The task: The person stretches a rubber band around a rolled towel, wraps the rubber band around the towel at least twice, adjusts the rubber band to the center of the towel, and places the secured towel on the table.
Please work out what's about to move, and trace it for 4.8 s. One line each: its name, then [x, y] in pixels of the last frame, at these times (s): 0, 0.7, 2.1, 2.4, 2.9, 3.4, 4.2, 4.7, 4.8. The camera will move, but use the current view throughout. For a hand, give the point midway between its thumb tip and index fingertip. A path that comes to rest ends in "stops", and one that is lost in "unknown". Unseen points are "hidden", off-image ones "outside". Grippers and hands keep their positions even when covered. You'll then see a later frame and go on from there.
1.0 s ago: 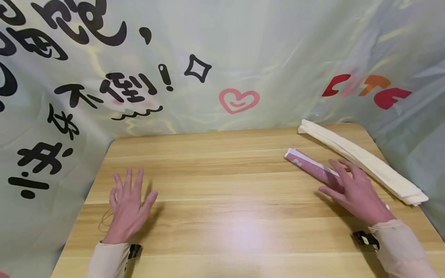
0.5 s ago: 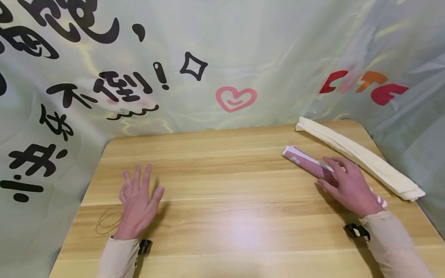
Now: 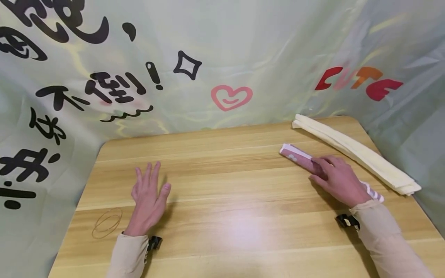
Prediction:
rolled pink towel: [325, 171] [323, 169] [296, 180] [289, 181] [280, 182] [270, 183] [255, 182] [249, 187] [249, 188]
left hand: [165, 174] [175, 171] [190, 173] [194, 173] [200, 174] [216, 178] [246, 186] stops
right hand: [317, 169] [318, 168] [297, 171] [290, 171] [282, 172] [272, 170] [259, 169] [254, 173] [253, 174]

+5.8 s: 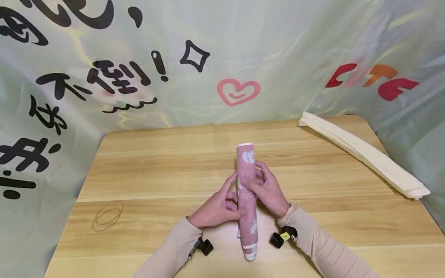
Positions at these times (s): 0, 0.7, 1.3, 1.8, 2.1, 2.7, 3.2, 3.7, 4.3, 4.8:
left hand: [246, 193] [240, 194] [208, 181] [176, 174] [162, 172] [143, 176] [124, 187] [116, 201] [115, 206] [115, 209]

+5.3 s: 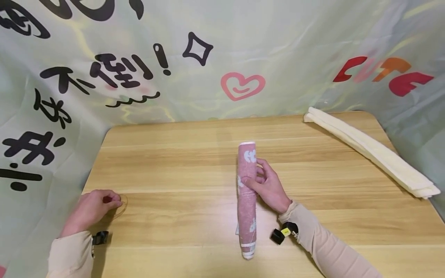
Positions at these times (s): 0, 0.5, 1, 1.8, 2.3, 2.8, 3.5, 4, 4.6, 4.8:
thin brown rubber band: [120, 204] [121, 205] [118, 202] [125, 190] [129, 191] [135, 191] [139, 183] stops
thin brown rubber band: [119, 208] [119, 208] [118, 207] [136, 190] [142, 188] [145, 190] [144, 198] [150, 190] [154, 189] [153, 189]
left hand: [122, 205] [118, 206] [114, 195] [118, 174] [128, 179] [131, 177] [135, 172] [134, 169] [142, 177] [140, 175]

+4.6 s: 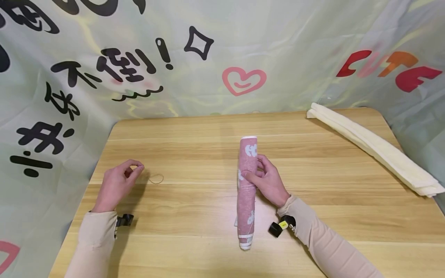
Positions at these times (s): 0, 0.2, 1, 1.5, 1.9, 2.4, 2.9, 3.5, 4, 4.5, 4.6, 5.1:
thin brown rubber band: [142, 171] [140, 171] [136, 176] [138, 175] [136, 176] [137, 175] [137, 174] [138, 173] [137, 173] [134, 170] [134, 170] [128, 166]
thin brown rubber band: [156, 179] [155, 179] [151, 179] [149, 179] [149, 179] [149, 179] [149, 179] [149, 179] [147, 178] [142, 175] stops
left hand: [145, 168] [143, 166] [141, 171] [142, 176] [142, 178] [145, 178] [139, 175] [137, 174] [135, 172] [130, 165] [129, 165] [130, 161]

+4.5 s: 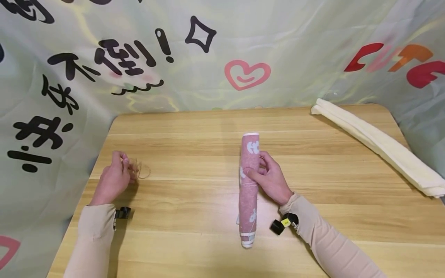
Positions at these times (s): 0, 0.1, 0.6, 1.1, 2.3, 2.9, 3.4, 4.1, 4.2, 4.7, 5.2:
thin brown rubber band: [134, 166] [135, 165] [128, 161] [134, 158] [168, 152] [176, 152] [187, 151] [200, 147] [203, 147] [215, 146] [227, 143]
left hand: [130, 161] [129, 161] [130, 157] [137, 154] [171, 150] [184, 152] [196, 152] [212, 148] [215, 148] [229, 147] [241, 144]

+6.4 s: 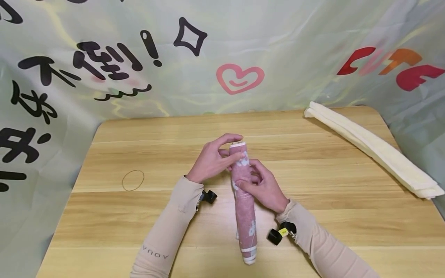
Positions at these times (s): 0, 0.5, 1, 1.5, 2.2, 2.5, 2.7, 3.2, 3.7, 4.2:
thin brown rubber band: [239, 147] [238, 151] [238, 155] [239, 160] [241, 163] [242, 166] [242, 167] stops
left hand: [248, 148] [249, 150] [248, 152] [249, 153] [248, 152] [249, 155] [246, 154] [235, 155] [233, 173] [244, 181]
right hand: [242, 173] [242, 175] [241, 177] [242, 175] [242, 173] [244, 172] [246, 170] [249, 166] [252, 165] [252, 165]

